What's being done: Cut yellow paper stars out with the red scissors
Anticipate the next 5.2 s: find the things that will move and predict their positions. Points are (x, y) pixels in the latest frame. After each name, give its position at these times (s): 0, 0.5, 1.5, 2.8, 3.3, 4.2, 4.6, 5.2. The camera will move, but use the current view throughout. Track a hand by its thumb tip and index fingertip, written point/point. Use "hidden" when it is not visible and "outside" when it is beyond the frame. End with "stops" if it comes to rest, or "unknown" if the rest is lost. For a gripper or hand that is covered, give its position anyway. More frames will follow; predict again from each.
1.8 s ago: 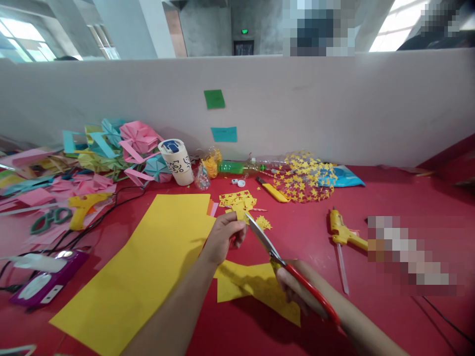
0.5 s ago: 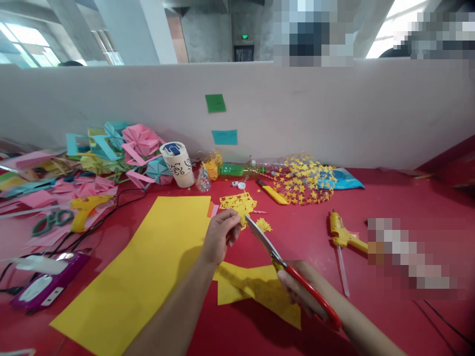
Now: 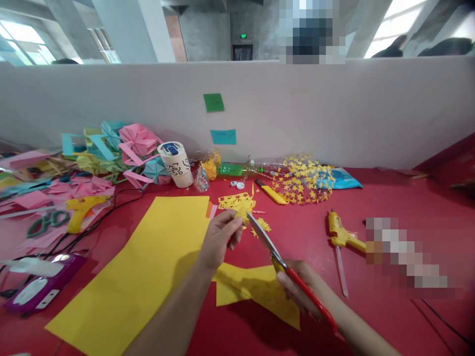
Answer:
yellow paper scrap with star cutouts: (245, 210) (248, 216) (252, 218) (254, 223) (254, 223) (253, 217) stops

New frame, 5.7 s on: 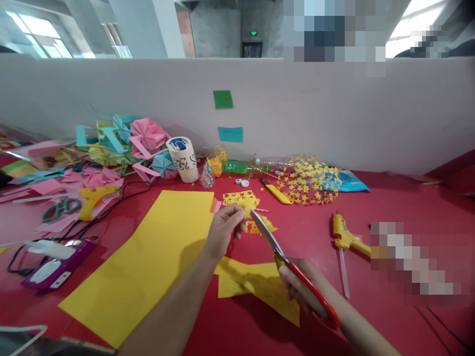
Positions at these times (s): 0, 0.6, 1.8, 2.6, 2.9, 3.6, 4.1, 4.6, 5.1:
red-handled scissors: (284, 259) (282, 259) (282, 259) (281, 259) (281, 259) (281, 259) (281, 259) (282, 259) (305, 240)
yellow paper scrap with star cutouts: (252, 217) (249, 216) (248, 215) (249, 220) (249, 224) (260, 232) (261, 230) (260, 233) (263, 235)
left hand: (244, 211)/(244, 221) (244, 212)/(245, 221) (244, 216)/(244, 225) (244, 214)/(244, 228) (243, 215)/(242, 220) (251, 220)/(247, 226) (252, 219)/(248, 228) stops
right hand: (273, 267)/(290, 283) (272, 268)/(287, 284) (272, 271)/(288, 288) (271, 272)/(287, 287) (274, 273)/(288, 288) (273, 275)/(283, 288) (264, 275)/(261, 273) (271, 269)/(288, 287) (291, 252)/(298, 265)

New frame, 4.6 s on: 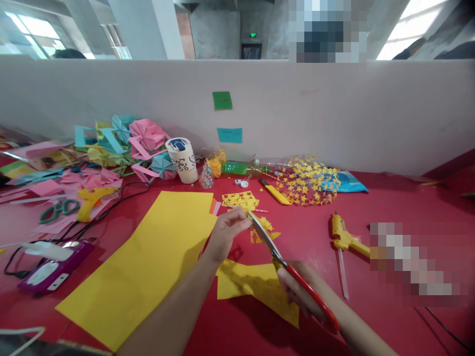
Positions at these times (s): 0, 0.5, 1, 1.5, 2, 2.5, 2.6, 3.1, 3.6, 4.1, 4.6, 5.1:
red-handled scissors: (281, 260) (304, 241) (314, 238) (324, 235) (325, 234) (314, 233) (316, 231) (308, 227) (307, 229) (305, 232) (301, 234) (308, 237)
yellow paper scrap with star cutouts: (259, 233) (262, 236) (269, 241) (276, 246) (277, 237) (243, 199) stops
small yellow paper star: (249, 215) (253, 220) (262, 221) hidden hidden hidden hidden hidden hidden hidden hidden hidden
yellow paper strip with drawn stars: hidden hidden hidden hidden hidden hidden hidden hidden hidden (272, 276) (263, 261) (265, 262)
large yellow paper sheet: (148, 264) (148, 264) (148, 264) (148, 264) (148, 264) (148, 264) (148, 264) (142, 255) (147, 253) stops
left hand: (250, 220)/(246, 229) (254, 220)/(251, 227) (262, 222)/(259, 232) (258, 232)/(255, 234) (280, 248)/(270, 251) (238, 206)/(236, 190) (228, 222)/(226, 207) (203, 233)/(204, 219) (267, 304)/(268, 277) (265, 280)/(270, 274) (265, 255)/(262, 256) (277, 258)/(279, 259)
right hand: (270, 270)/(286, 288) (290, 253)/(297, 266) unknown

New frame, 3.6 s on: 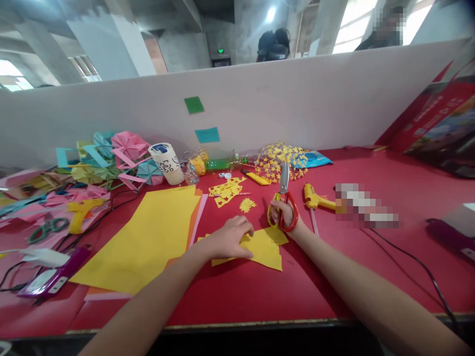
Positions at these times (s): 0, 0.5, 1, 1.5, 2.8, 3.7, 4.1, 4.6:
red-handled scissors: (279, 195) (278, 197) (272, 197) (278, 197) (274, 204) (266, 206) (264, 220) (259, 221)
yellow paper strip with drawn stars: hidden (255, 236) (245, 225) (246, 224) (234, 226) (218, 218) (203, 209) (203, 202)
left hand: (252, 256)/(252, 238) (249, 240)/(254, 235) (246, 220)/(244, 221) (254, 217)/(258, 220) (254, 217)/(253, 234) (244, 210)/(247, 226) (226, 199)/(232, 206) (230, 201)/(233, 209)

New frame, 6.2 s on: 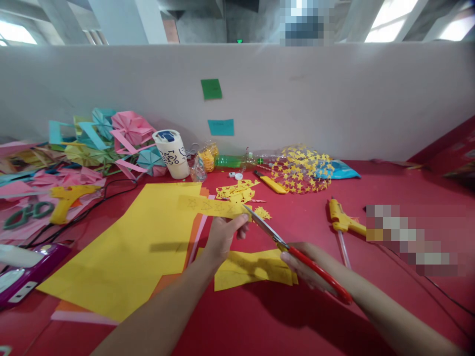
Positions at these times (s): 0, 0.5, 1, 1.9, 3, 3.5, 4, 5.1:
yellow paper strip with drawn stars: (214, 208) (215, 207) (211, 232) (211, 230) (222, 179) (231, 177) stops
left hand: (247, 215)/(248, 225) (244, 213)/(248, 227) (247, 214)/(253, 233) (247, 213)/(254, 230) (237, 205)/(241, 212) stops

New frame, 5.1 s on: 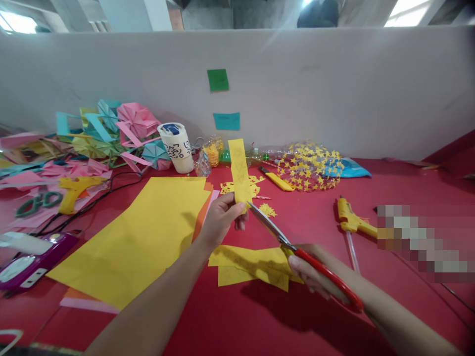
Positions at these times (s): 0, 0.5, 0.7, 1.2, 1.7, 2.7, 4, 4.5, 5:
yellow paper strip with drawn stars: (240, 174) (240, 174) (240, 173) (241, 173) (244, 174) (246, 176) (224, 184) (225, 183) (258, 170)
left hand: (244, 204)/(246, 210) (244, 204)/(246, 210) (244, 204)/(246, 210) (244, 204)/(246, 211) (244, 205)/(243, 214) (243, 207)/(241, 215) (252, 207)/(256, 209) (252, 207)/(254, 211) (244, 199)/(243, 207)

